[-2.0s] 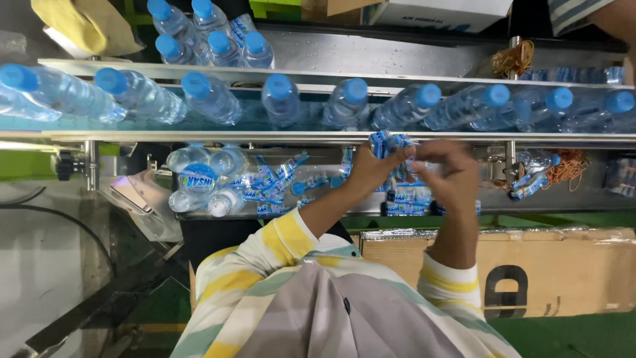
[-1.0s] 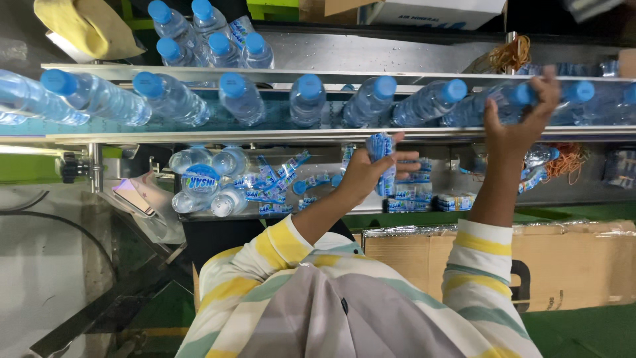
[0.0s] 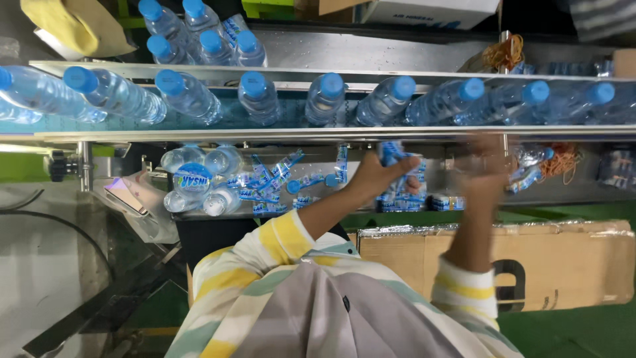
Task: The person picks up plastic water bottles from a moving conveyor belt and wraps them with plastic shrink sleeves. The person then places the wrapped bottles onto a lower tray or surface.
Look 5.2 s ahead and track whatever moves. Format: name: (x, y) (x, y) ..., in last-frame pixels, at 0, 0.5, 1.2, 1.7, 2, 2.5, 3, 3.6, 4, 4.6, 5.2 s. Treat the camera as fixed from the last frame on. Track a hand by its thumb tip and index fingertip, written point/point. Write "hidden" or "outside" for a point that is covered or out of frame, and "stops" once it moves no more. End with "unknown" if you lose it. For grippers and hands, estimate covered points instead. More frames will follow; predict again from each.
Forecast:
bundle of blue shrink sleeves: (395, 162) (381, 169) (373, 158) (360, 166) (372, 158) (344, 161) (343, 159) (322, 164) (320, 167) (321, 159) (266, 168)
blue shrink sleeve: hidden hidden (388, 151) (430, 89) hidden hidden hidden hidden hidden hidden hidden
blue shrink sleeve: hidden hidden hidden hidden hidden hidden hidden hidden hidden (338, 153) (277, 67)
left hand: (425, 165)/(414, 173) (400, 147)/(413, 165) (391, 151)/(388, 158) (371, 162)/(386, 161) (388, 159)/(384, 157) (360, 137)/(370, 156) (358, 145)/(363, 151) (334, 142)/(351, 155) (330, 156)/(345, 158) (349, 153)/(341, 158) (273, 166)/(286, 156)
right hand: (454, 151)/(468, 140) (448, 95)/(456, 95) (389, 166)/(401, 152) (413, 87)/(428, 78) (411, 108)/(490, 75) (393, 103)/(399, 103) (388, 103)/(447, 63) (381, 106)/(384, 111) (359, 97)/(381, 68) (344, 150)/(351, 154) (277, 77)/(282, 81)

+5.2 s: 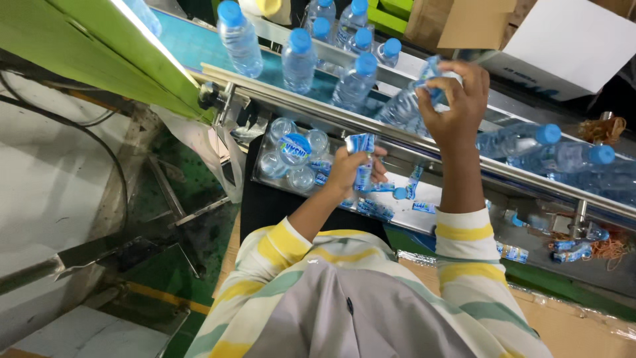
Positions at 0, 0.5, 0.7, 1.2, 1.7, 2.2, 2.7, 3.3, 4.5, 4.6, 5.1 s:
bundle of blue shrink sleeves: (362, 159) (372, 149) (363, 154) (359, 162) (376, 163) (382, 159) (381, 171) (386, 162) (369, 155) (372, 155) (381, 155)
blue shrink sleeve: hidden hidden (390, 153) (431, 71) hidden hidden hidden hidden hidden hidden hidden
blue shrink sleeve: hidden hidden hidden hidden hidden (399, 154) (501, 102) hidden hidden hidden hidden
left hand: (370, 159)/(384, 154) (396, 145)/(387, 151) (375, 159)/(375, 158) (377, 142)/(379, 162) (392, 157)/(398, 148) (400, 158)/(389, 163) (396, 154)/(404, 168) (410, 158)/(408, 164) (388, 143)/(388, 149) (398, 143)/(391, 151) (404, 152)/(384, 165)
right hand: (422, 82)/(431, 86) (424, 129)/(495, 110) (403, 149)/(407, 149) (419, 89)/(426, 93) (416, 116)/(468, 81) (407, 160)/(417, 154) (483, 107)/(486, 113) (430, 160)/(471, 139) (423, 110)/(474, 73) (429, 113)/(487, 82) (452, 122)/(536, 110)

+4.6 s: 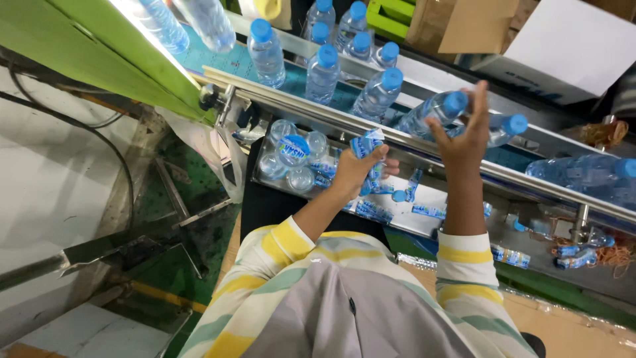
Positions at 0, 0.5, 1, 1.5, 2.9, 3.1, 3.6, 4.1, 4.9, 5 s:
bundle of blue shrink sleeves: (371, 158) (380, 158) (370, 167) (379, 163) (384, 166) (387, 169) (391, 168) (381, 178) (392, 166) (391, 167)
left hand: (396, 146)/(389, 154) (402, 155)/(383, 168) (380, 145)/(387, 162) (396, 154)/(400, 152) (400, 162)/(406, 162) (407, 165)/(402, 172) (411, 164)/(410, 175) (391, 155)/(407, 174) (411, 157)/(410, 168) (409, 158)/(407, 170)
right hand: (427, 117)/(485, 86) (451, 126)/(534, 113) (435, 124)/(443, 118) (422, 122)/(483, 84) (478, 131)/(560, 114) (486, 139)/(564, 128) (500, 153)/(554, 152) (436, 97)/(442, 98) (466, 132)/(537, 111) (477, 137)/(553, 130)

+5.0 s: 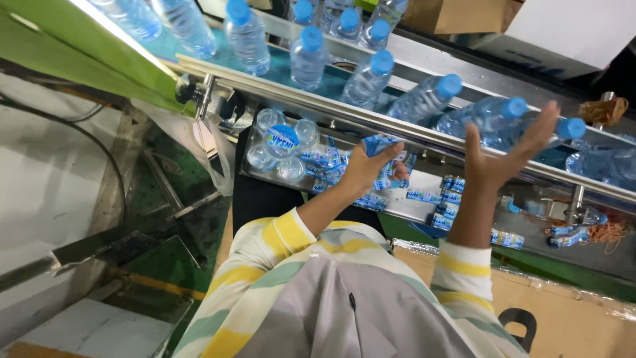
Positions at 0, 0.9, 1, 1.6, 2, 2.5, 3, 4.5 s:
bundle of blue shrink sleeves: (383, 155) (380, 156) (377, 152) (366, 157) (372, 150) (370, 151) (353, 152) (358, 157)
blue shrink sleeve: hidden hidden hidden hidden hidden (385, 148) (395, 65) hidden
left hand: (401, 146)/(400, 158) (393, 145)/(401, 133) (398, 141)/(402, 142) (373, 130)/(394, 147) (379, 138)/(390, 125) (390, 140)/(382, 149) (360, 144)/(381, 142) (360, 130)/(381, 148)
right hand: (472, 122)/(551, 113) (419, 106)/(487, 69) (438, 118)/(506, 93) (410, 79)/(414, 78) (407, 90)/(462, 56) (388, 143)/(396, 138) (382, 65)/(388, 65) (407, 86)/(412, 86)

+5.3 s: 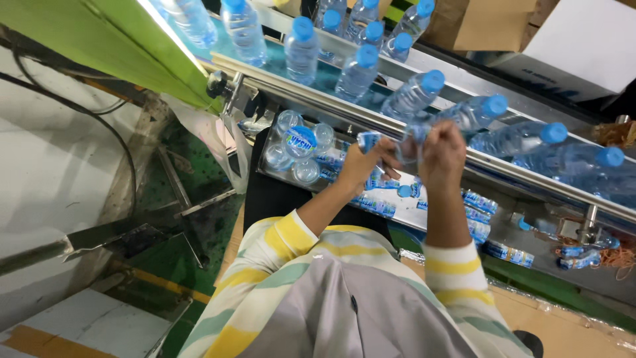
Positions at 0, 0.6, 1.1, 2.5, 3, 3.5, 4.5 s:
blue shrink sleeve: hidden hidden hidden (387, 140) (446, 70) hidden hidden
left hand: (390, 137)/(395, 151) (379, 139)/(383, 119) (392, 139)/(383, 146) (382, 135)/(384, 148) (375, 129)/(392, 146) (396, 151)/(403, 133) (385, 154)/(393, 168)
right hand: (433, 136)/(434, 140) (393, 99)/(443, 51) (384, 154)/(393, 152) (399, 138)/(403, 136) (442, 78)/(448, 83) (450, 113)/(520, 80) (442, 82)/(451, 83)

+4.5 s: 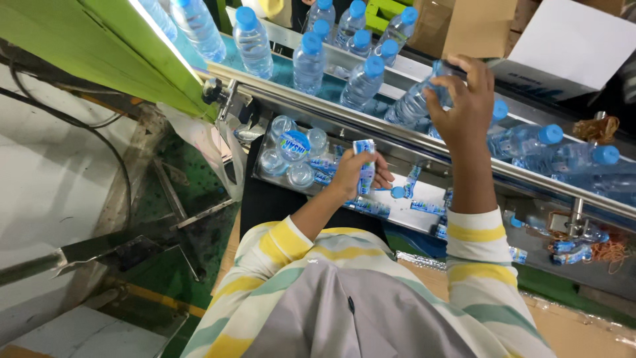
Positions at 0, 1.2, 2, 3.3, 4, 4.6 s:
bundle of blue shrink sleeves: (365, 164) (385, 167) (404, 174) (435, 175) (422, 177) (420, 167)
left hand: (376, 155)/(385, 168) (399, 159)/(404, 145) (420, 169)/(429, 178) (453, 172)/(450, 175) (432, 171)/(448, 183) (443, 153)/(438, 170)
right hand: (427, 83)/(435, 84) (552, 125)/(550, 122) (547, 155)/(626, 160) (528, 146)/(612, 148) (507, 125)/(524, 113) (473, 154)/(479, 164)

